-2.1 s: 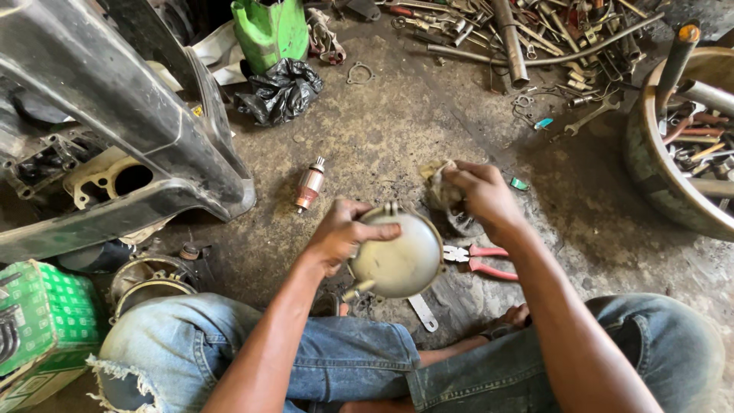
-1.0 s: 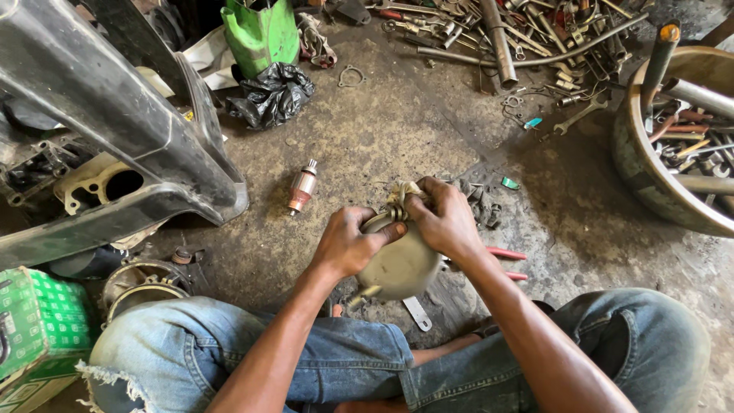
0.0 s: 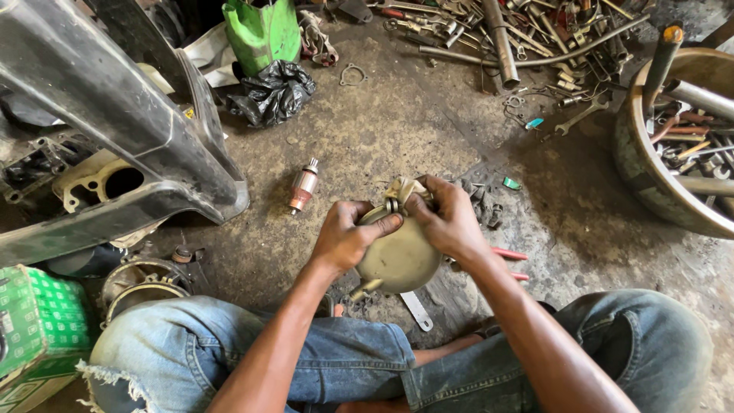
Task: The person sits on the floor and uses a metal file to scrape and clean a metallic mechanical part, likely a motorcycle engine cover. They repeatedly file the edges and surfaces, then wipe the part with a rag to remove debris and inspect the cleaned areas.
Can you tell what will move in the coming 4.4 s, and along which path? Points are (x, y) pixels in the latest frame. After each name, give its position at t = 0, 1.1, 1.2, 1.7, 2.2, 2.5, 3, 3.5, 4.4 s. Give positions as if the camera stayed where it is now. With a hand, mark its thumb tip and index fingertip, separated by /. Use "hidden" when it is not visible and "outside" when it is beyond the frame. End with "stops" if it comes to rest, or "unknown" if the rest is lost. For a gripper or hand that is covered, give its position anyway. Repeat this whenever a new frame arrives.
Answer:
round metal engine cover: (398, 252) (384, 266) (387, 257) (390, 258) (384, 257) (390, 241) (392, 251) (358, 232) (369, 237)
dirty beige rag: (406, 194) (430, 195) (410, 200) (398, 209) (398, 212) (419, 195) (401, 212) (430, 193) (431, 226)
left hand: (397, 221)/(390, 228) (369, 235)/(362, 239) (372, 235)/(365, 214) (392, 234)/(386, 230) (394, 245)/(381, 241) (392, 248)/(378, 243) (393, 250)/(394, 245) (357, 212)/(349, 220) (332, 185)/(350, 193)
right hand: (405, 198)/(406, 196) (448, 187)/(424, 172) (431, 202)/(405, 181) (408, 217)/(389, 203) (408, 215)/(396, 204) (429, 197)/(411, 184) (404, 214)/(390, 194) (446, 179)/(430, 186) (429, 230)/(429, 232)

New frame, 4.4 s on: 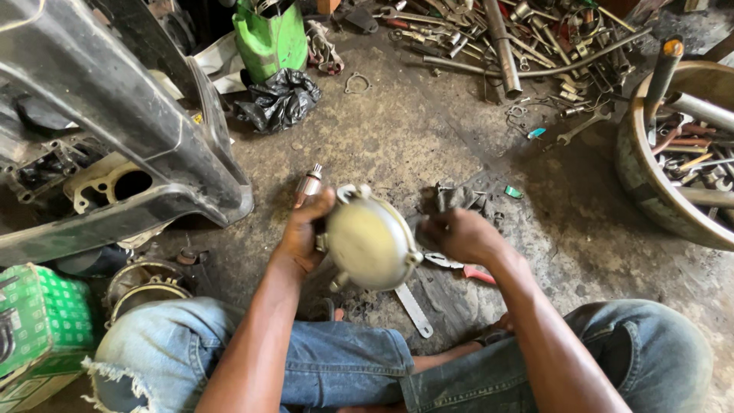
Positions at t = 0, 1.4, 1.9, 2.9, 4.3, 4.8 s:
round metal engine cover: (369, 242) (369, 251) (371, 249) (374, 248) (367, 290) (373, 291)
dirty beige rag: (431, 232) (423, 298) (417, 302) stops
flat metal file: (412, 307) hidden hidden hidden (407, 224) (415, 232)
left hand: (334, 191)/(351, 199) (336, 200)/(348, 204) (336, 200)/(347, 207) (342, 199)/(349, 205) (362, 234)/(373, 240) (369, 237)/(373, 237)
right hand: (429, 236)/(429, 237) (431, 256)/(439, 257) (463, 241)/(459, 242) (452, 233)/(467, 212) (406, 225)/(404, 208) (411, 236)/(409, 221)

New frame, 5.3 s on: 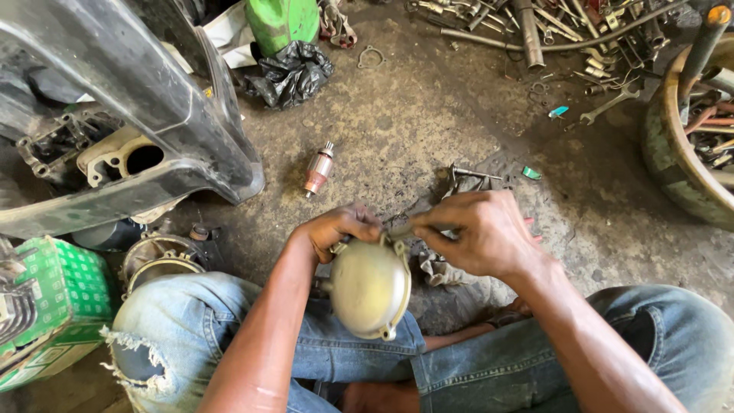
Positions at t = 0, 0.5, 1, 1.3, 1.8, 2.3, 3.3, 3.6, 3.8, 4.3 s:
round metal engine cover: (370, 286) (361, 290) (359, 297) stops
flat metal file: (430, 228) (428, 238) (428, 241) (451, 169) (441, 188) (440, 197) (442, 197) (451, 215) (448, 210) (441, 199)
left hand: (377, 234)/(378, 227) (376, 241)/(376, 247) (379, 248)/(371, 254) (366, 242)/(369, 255) (371, 239)/(366, 245) (373, 239)/(380, 242) (376, 241)/(375, 246) (374, 240)/(379, 242) (377, 241)/(380, 246) (369, 241)/(379, 236)
right hand: (423, 232)/(416, 219) (416, 239)/(413, 228) (419, 244)/(410, 234) (459, 191)/(452, 164) (425, 203)/(420, 208) (411, 215)/(406, 212) (409, 218)/(411, 218) (412, 228)/(413, 221) (405, 227)/(411, 227) (406, 220)/(406, 223)

